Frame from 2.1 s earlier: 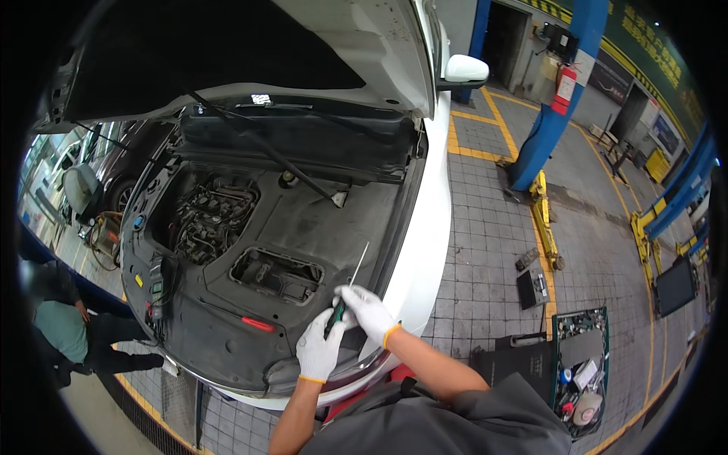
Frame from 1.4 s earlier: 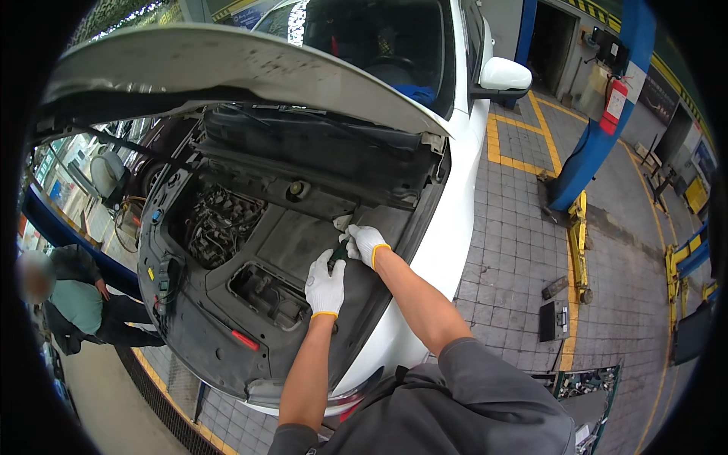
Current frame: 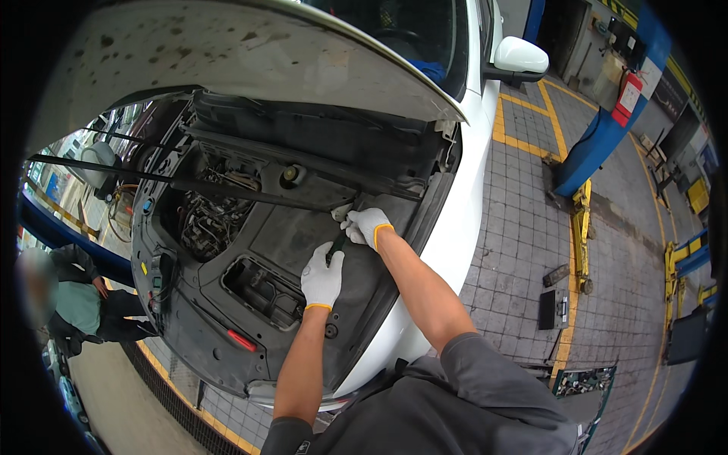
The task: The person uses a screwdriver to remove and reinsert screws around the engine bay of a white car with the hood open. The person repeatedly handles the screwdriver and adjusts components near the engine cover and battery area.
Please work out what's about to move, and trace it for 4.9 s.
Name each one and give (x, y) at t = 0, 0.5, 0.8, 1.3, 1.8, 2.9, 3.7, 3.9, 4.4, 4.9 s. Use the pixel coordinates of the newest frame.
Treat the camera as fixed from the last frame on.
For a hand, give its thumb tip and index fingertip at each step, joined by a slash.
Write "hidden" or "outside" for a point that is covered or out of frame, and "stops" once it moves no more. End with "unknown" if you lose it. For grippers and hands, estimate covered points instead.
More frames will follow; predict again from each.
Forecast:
green-handled screwdriver: (340, 239) (342, 239) (339, 235) (340, 239) (342, 206) (354, 225) (346, 225) stops
left hand: (338, 253)/(327, 245) (335, 249)/(328, 246) (332, 249)/(327, 242) (336, 254)/(329, 241) (339, 233)/(331, 221) (354, 233)/(348, 228) (347, 238)/(339, 231) (354, 239)/(345, 233) (342, 242)/(337, 238) (347, 241)/(343, 238)
right hand: (349, 212)/(344, 224) (350, 212)/(344, 223) (347, 208)/(341, 220) (348, 210)/(347, 224) (382, 170)/(366, 165) (389, 181)/(385, 177) (380, 188)/(376, 184) (378, 187)/(376, 184) (382, 190)/(376, 186) (387, 187)/(377, 182)

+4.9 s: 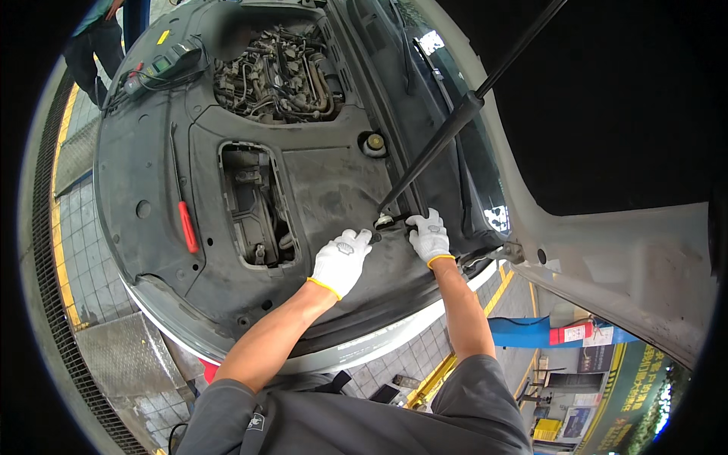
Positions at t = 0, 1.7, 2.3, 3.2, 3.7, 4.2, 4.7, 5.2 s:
green-handled screwdriver: (379, 235) hidden hidden (396, 264) (387, 253) (388, 251) (372, 272) (313, 280)
left hand: (368, 247)/(363, 238) (375, 260)/(380, 264) (385, 275)/(382, 278) (391, 257)/(382, 266) (388, 255)/(378, 261) (387, 259)/(375, 262) (372, 273)/(363, 272) (301, 292)/(305, 281)
right hand: (413, 233)/(411, 221) (373, 229)/(381, 217) (388, 251)/(399, 246) (414, 254)/(414, 256) (409, 238)/(412, 242) (404, 243)/(408, 242) (398, 242)/(412, 238) (370, 257)/(378, 246)

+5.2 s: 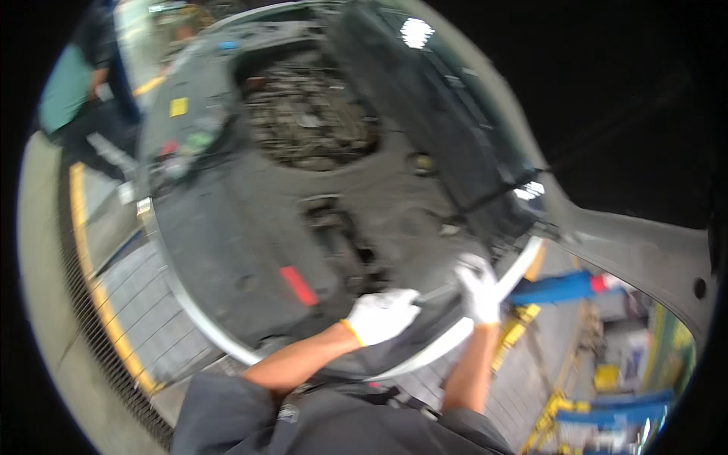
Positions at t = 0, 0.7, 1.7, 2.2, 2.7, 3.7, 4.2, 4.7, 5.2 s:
green-handled screwdriver: (421, 298) (306, 375) (353, 422) (343, 429) (319, 413) (397, 291) (421, 252) (437, 236) (440, 235)
left hand: (415, 310)/(413, 300) (291, 381)/(299, 372) (343, 431)/(341, 417) (343, 429)/(346, 424) (314, 418)/(311, 408) (398, 305)/(389, 298) (422, 253)/(417, 258) (438, 236)/(434, 239) (438, 238)/(433, 241)
right hand: (458, 269)/(460, 259) (362, 407)/(356, 377) (445, 451)/(428, 448) (381, 426)/(381, 421) (467, 446)/(452, 438) (378, 327)/(365, 325) (406, 265)/(396, 265) (427, 246)/(421, 242) (426, 246)/(419, 241)

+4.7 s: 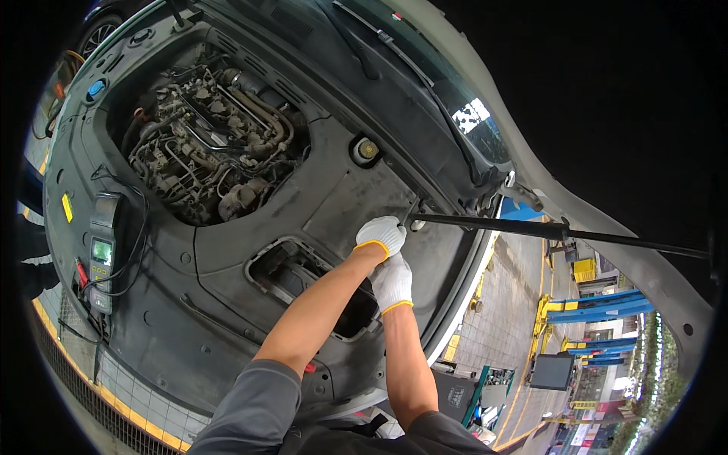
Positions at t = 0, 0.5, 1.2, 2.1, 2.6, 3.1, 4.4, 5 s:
green-handled screwdriver: (399, 226) (402, 224) (402, 227) (401, 232) (399, 238) (404, 228) (441, 332) (455, 348)
left hand: (400, 226)/(394, 226) (400, 228)/(394, 229) (401, 228)/(395, 228) (403, 236)/(391, 234) (405, 236)/(394, 233) (405, 235)/(395, 233) (415, 256)/(407, 240) (383, 169)/(379, 162)
right hand: (393, 245)/(383, 241) (393, 246)/(382, 242) (394, 246)/(384, 244) (420, 241)/(430, 241) (428, 249)/(435, 250) (414, 234)/(423, 230) (445, 323)/(426, 329) (458, 348)/(443, 353)

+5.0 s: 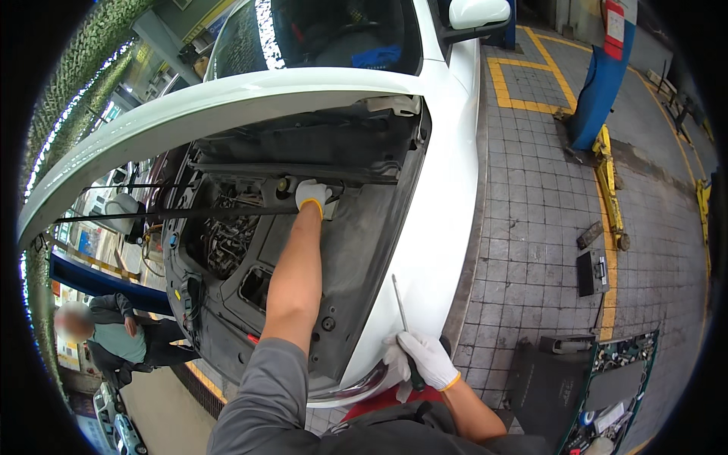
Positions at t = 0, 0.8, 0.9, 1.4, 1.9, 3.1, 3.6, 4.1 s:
green-handled screwdriver: (406, 336) (408, 270) (398, 265) (383, 254) (380, 253) (359, 248) (347, 296) (293, 318)
left hand: (322, 182)/(320, 178) (332, 189)/(332, 188) (334, 188)/(334, 187) (334, 189)/(333, 187) (320, 196)/(315, 181) outside/(358, 453) (279, 390)/(273, 383) (276, 363)/(265, 341)
right hand: (402, 334)/(384, 341) (405, 268)/(386, 282) (395, 263)/(378, 278) (380, 249)/(364, 262) (376, 248)/(363, 262) (343, 235)/(341, 242) (333, 290)/(334, 288) (282, 328)/(296, 320)

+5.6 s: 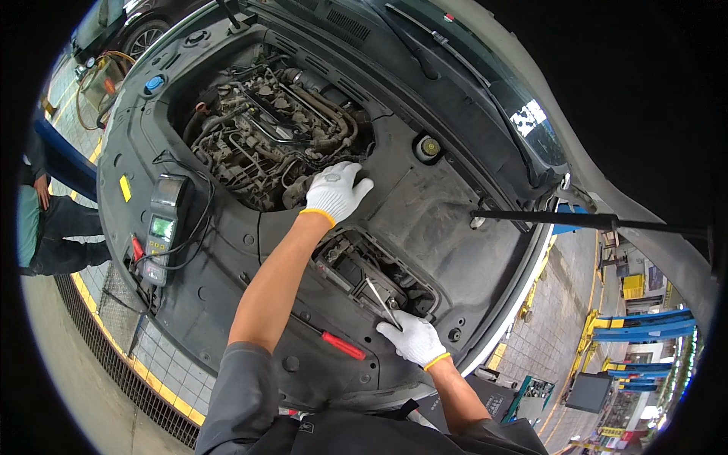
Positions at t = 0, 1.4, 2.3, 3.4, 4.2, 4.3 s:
green-handled screwdriver: (394, 318) (367, 153) (366, 152) (363, 156) (369, 158) (374, 145)
left hand: (369, 182)/(356, 165) (363, 165)/(350, 152) (353, 167)/(348, 154) (356, 167)/(349, 154) (365, 151)/(370, 158) (365, 146)/(369, 155)
right hand: (379, 325)/(390, 323) (376, 132)/(372, 140) (376, 131)/(372, 138) (381, 129)/(377, 134) (388, 123)/(395, 124) (333, 148)/(342, 151)

